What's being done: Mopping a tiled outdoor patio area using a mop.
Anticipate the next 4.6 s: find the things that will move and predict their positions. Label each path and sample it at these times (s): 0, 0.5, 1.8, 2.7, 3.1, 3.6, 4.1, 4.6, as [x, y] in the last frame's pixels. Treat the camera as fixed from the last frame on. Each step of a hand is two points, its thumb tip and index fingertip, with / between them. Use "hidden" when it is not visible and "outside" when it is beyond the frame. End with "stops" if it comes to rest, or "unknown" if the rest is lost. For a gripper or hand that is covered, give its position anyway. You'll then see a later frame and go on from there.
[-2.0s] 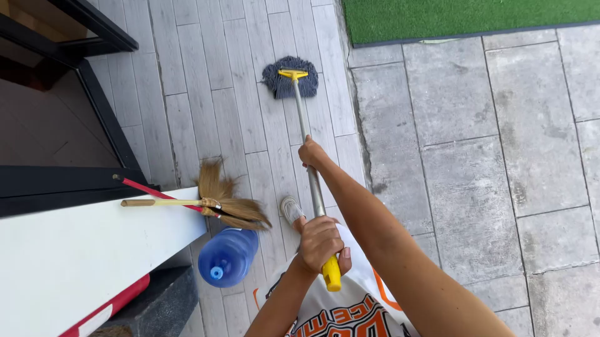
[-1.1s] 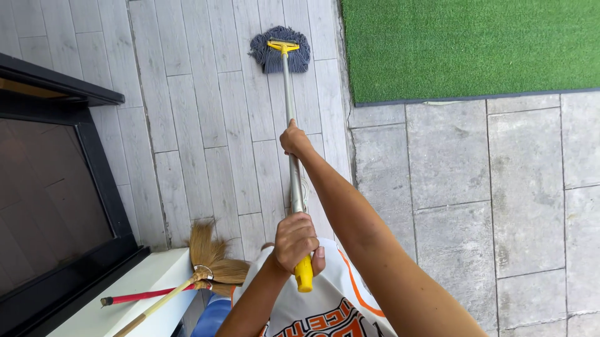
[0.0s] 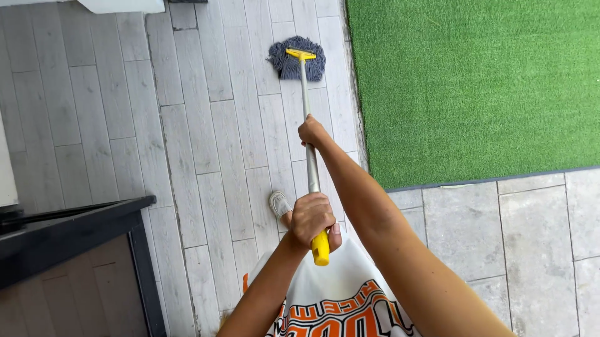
gray string mop with silver and yellow handle: [307, 109] [300, 117] [283, 104] [272, 97] [273, 96] [285, 88] [283, 85] [271, 79]
left hand: [338, 224]/[329, 229] [327, 239]/[323, 242] [334, 219]/[329, 223] [316, 210]/[311, 215] [319, 207]/[315, 210] [337, 196]/[332, 203] [328, 189]/[321, 194] [309, 181]/[305, 186]
right hand: [306, 135]/[307, 134] [297, 145]/[305, 139] [288, 130]/[291, 122] [274, 130]/[283, 118] [278, 128]/[282, 114] [291, 117]/[297, 106] [286, 124]/[294, 119] [275, 124]/[282, 116]

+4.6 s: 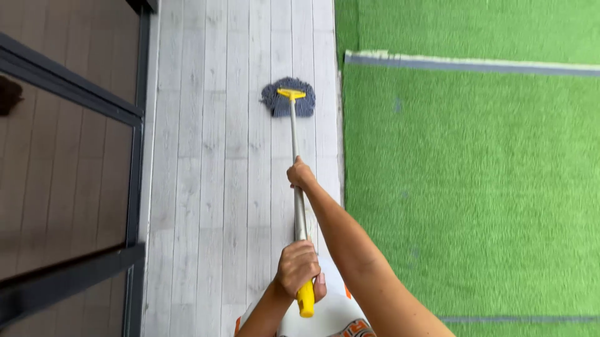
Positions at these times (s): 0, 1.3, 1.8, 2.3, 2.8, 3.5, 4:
gray string mop with silver and yellow handle: [295, 150] [312, 81] outside outside outside outside outside
left hand: [320, 274]/[315, 279] [338, 161]/[331, 164] outside outside outside outside outside
right hand: [292, 183]/[300, 175] [306, 128]/[314, 123] [315, 44]/[320, 38] outside outside outside outside

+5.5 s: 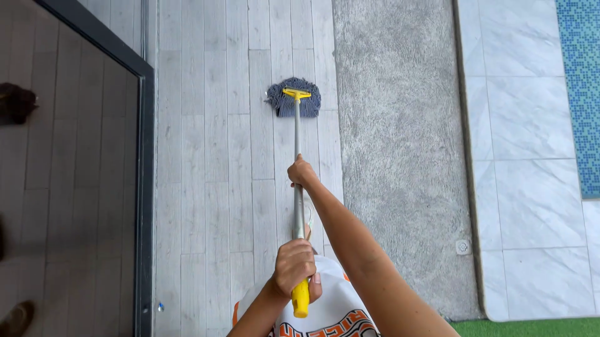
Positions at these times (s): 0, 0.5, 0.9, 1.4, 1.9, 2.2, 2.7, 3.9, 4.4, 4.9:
gray string mop with silver and yellow handle: [298, 148] [300, 56] outside outside outside outside outside outside outside outside
left hand: [320, 274]/[311, 277] [328, 126]/[320, 128] outside outside outside outside outside outside outside outside
right hand: [293, 180]/[301, 172] [294, 103]/[303, 95] [294, 22]/[300, 20] outside outside outside outside outside outside outside

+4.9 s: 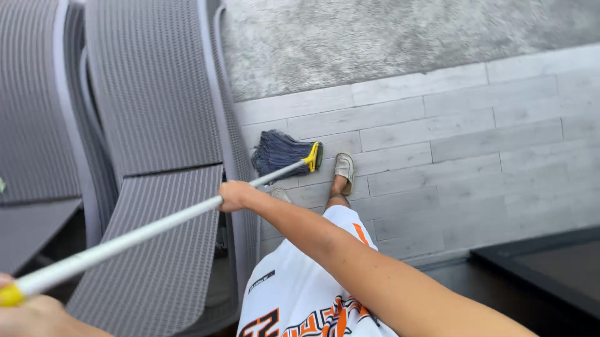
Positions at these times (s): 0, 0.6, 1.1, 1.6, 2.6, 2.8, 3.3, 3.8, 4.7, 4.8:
gray string mop with silver and yellow handle: [211, 204] [330, 178] [378, 169] [386, 176] [428, 171] [447, 169] [499, 161] [583, 154] outside outside
left hand: outside/[13, 283] [180, 212]/[207, 211] [268, 186]/[276, 178] [301, 228]/[305, 239] [363, 235]/[342, 234] [395, 234]/[377, 236] [459, 224]/[449, 217] [597, 197]/[572, 200] outside outside
right hand: [221, 206]/[227, 203] [325, 179]/[326, 177] [363, 170]/[363, 168] [365, 182]/[375, 166] [385, 166]/[385, 164] [399, 165]/[399, 162] [447, 160]/[446, 156] [507, 153]/[504, 149] [595, 109]/[592, 123] [597, 114]/[599, 118]

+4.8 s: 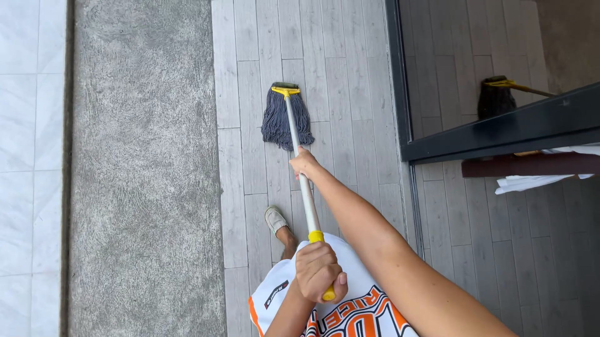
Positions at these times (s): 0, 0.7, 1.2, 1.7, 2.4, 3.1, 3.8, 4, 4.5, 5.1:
gray string mop with silver and yellow handle: [296, 145] [277, 55] outside outside outside outside outside outside outside outside
left hand: [343, 269]/[339, 275] [302, 133]/[296, 137] outside outside outside outside outside outside outside outside
right hand: [295, 163]/[298, 148] [286, 98]/[287, 85] [287, 16]/[288, 6] outside outside outside outside outside outside outside

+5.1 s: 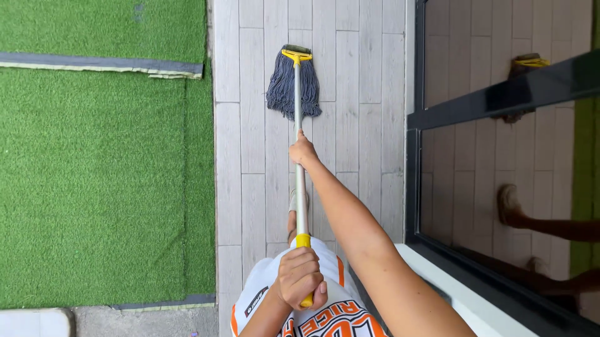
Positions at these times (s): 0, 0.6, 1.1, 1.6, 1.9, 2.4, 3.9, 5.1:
gray string mop with silver and yellow handle: [298, 128] outside outside outside outside outside outside outside
left hand: [325, 280]/[319, 284] [341, 82]/[335, 82] outside outside outside outside outside unknown
right hand: [298, 149]/[300, 131] [304, 51]/[304, 37] outside outside outside outside outside outside

